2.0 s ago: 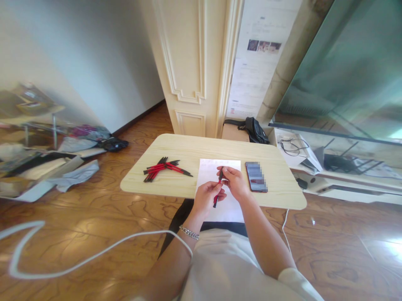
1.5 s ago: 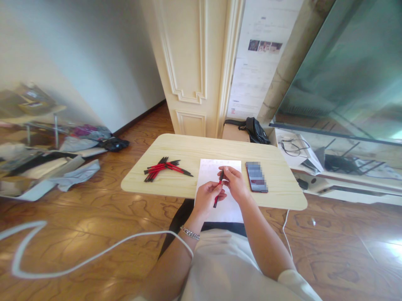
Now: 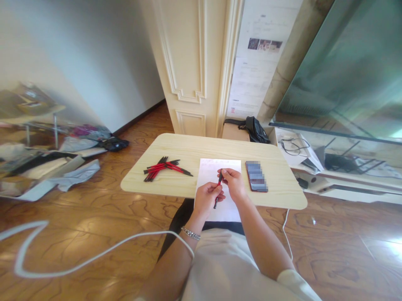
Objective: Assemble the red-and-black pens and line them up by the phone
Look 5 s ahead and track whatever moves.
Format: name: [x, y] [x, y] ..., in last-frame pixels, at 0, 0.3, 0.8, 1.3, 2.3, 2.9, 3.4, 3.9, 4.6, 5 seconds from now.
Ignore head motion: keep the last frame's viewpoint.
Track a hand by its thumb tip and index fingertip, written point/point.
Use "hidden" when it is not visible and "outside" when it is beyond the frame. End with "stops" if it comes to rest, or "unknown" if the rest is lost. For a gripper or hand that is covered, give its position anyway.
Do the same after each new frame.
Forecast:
red-and-black pen: [218, 189] [218, 185] [212, 178] [227, 176] [237, 173] [230, 166] [229, 168] [229, 168] [241, 167] [240, 169]
left hand: [223, 187]/[221, 188] [223, 187]/[221, 188] [214, 177]/[213, 178] [222, 184]/[221, 179] [211, 178]/[214, 172] [213, 183]/[214, 175] [213, 183]/[214, 175] [213, 183]/[214, 175] [210, 178]/[213, 173] [210, 178]/[213, 174]
right hand: [223, 171]/[219, 173] [223, 170]/[219, 173] [225, 176]/[224, 174] [240, 167]/[236, 169] [248, 158]/[243, 163] [241, 156]/[229, 164] [222, 169]/[221, 170] [223, 169]/[221, 171] [253, 156]/[241, 164] [253, 157]/[243, 167]

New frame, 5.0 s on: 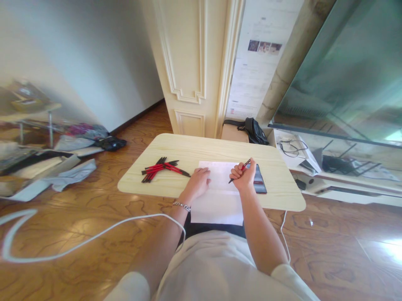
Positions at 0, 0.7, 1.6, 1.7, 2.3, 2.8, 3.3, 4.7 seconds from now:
red-and-black pen: [240, 171] [232, 164] [242, 155] [248, 151] stops
red-and-black pen (barrel): hidden hidden hidden hidden hidden hidden [149, 172] [216, 180]
left hand: [209, 180]/[212, 175] [220, 182]/[222, 179] [223, 177]/[223, 174] [221, 177]/[221, 175] [209, 178]/[208, 176] [194, 176]/[194, 175] [168, 174]/[170, 172] [218, 185]/[217, 185]
right hand: [253, 158]/[243, 169] [242, 163]/[239, 162] [242, 160]/[243, 160] [246, 156]/[247, 156] [255, 141]/[257, 141] [248, 150]/[250, 153] [223, 175]/[223, 177] [222, 189]/[221, 183]

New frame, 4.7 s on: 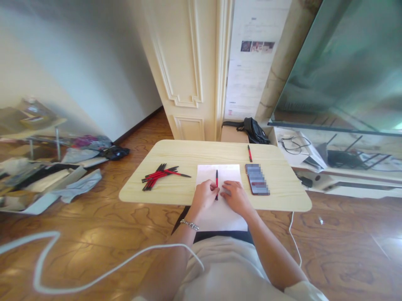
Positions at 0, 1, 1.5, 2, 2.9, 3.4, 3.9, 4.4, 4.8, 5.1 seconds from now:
red-and-black pen (barrel): [217, 184] [215, 186] [215, 188] [217, 190] [219, 196] [218, 198] stops
left hand: [219, 189]/[218, 189] [210, 188]/[210, 190] [208, 188]/[208, 190] [215, 185]/[221, 188] [222, 188]/[224, 198] [222, 190]/[225, 198] stops
right hand: [223, 193]/[221, 186] [226, 182]/[224, 180] [213, 173]/[220, 174] [219, 172]/[217, 177] [225, 174]/[218, 177] [223, 176]/[218, 178] [224, 175]/[218, 178] [223, 177]/[219, 179] [223, 176]/[218, 178] [221, 178]/[220, 181]

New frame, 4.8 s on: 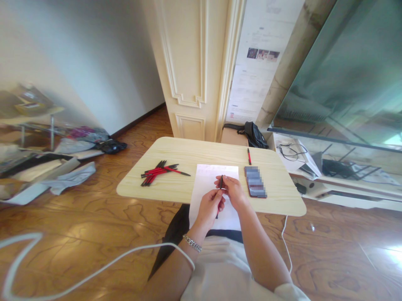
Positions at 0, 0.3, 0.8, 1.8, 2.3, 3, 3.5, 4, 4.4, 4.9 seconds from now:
red-and-black pen (barrel): [219, 197] [219, 200] [218, 201] [208, 207] [209, 206] [211, 208] [213, 208] [212, 210] [214, 209] [217, 205]
black pen grip tip: hidden [223, 181] [221, 182] [212, 179] stops
thin pen ink refill: hidden hidden hidden [209, 186] [211, 188] [212, 189] [214, 191] [221, 184] stops
left hand: [223, 192]/[225, 196] [223, 191]/[225, 195] [223, 191]/[225, 191] [211, 195]/[213, 193] [213, 193]/[216, 192] [214, 195]/[216, 194] [217, 195]/[220, 194] [216, 196]/[219, 194] [216, 194]/[216, 190] [218, 193]/[216, 196]
right hand: [224, 177]/[218, 179] [222, 178]/[220, 182] [221, 179]/[219, 181] [211, 178]/[214, 179] [215, 179]/[214, 185] [217, 182]/[220, 186] [217, 189]/[216, 192] [220, 179]/[222, 185] [221, 178]/[220, 182] [221, 189]/[213, 189]

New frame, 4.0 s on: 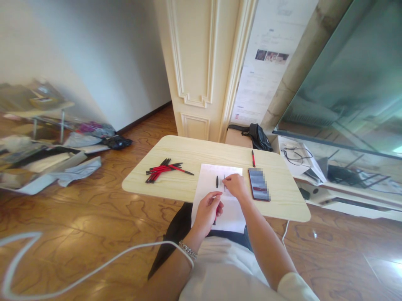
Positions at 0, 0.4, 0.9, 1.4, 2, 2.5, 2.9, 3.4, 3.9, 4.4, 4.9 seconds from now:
red-and-black pen (barrel): [215, 210] [217, 209] [220, 205] [222, 207] [220, 204] [225, 196] [234, 184] [233, 184] [233, 184] [232, 182] [229, 183]
right hand: [223, 180]/[225, 185] [225, 178]/[223, 183] [225, 189]/[217, 189] [228, 182]/[227, 182] [229, 178]/[228, 180] [226, 196]/[227, 196] [233, 184]/[234, 183] [237, 182]/[236, 184] [238, 180]/[237, 181] [230, 176]/[233, 178] [232, 176]/[230, 178]

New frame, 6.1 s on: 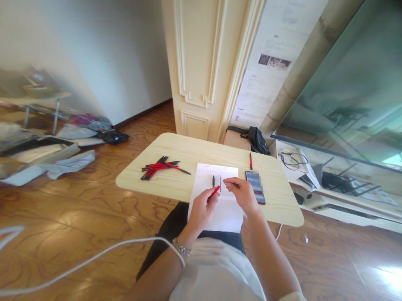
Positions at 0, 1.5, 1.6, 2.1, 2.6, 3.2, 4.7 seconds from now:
thin pen ink refill: [220, 183] [220, 185] [220, 182] [227, 172] [220, 180] [220, 184] [211, 180]
right hand: [228, 185]/[224, 182] [220, 179]/[222, 182] [221, 179]/[223, 181] [230, 167]/[229, 164] [221, 178]/[221, 175] [221, 183]/[222, 180] [218, 180]/[218, 177]

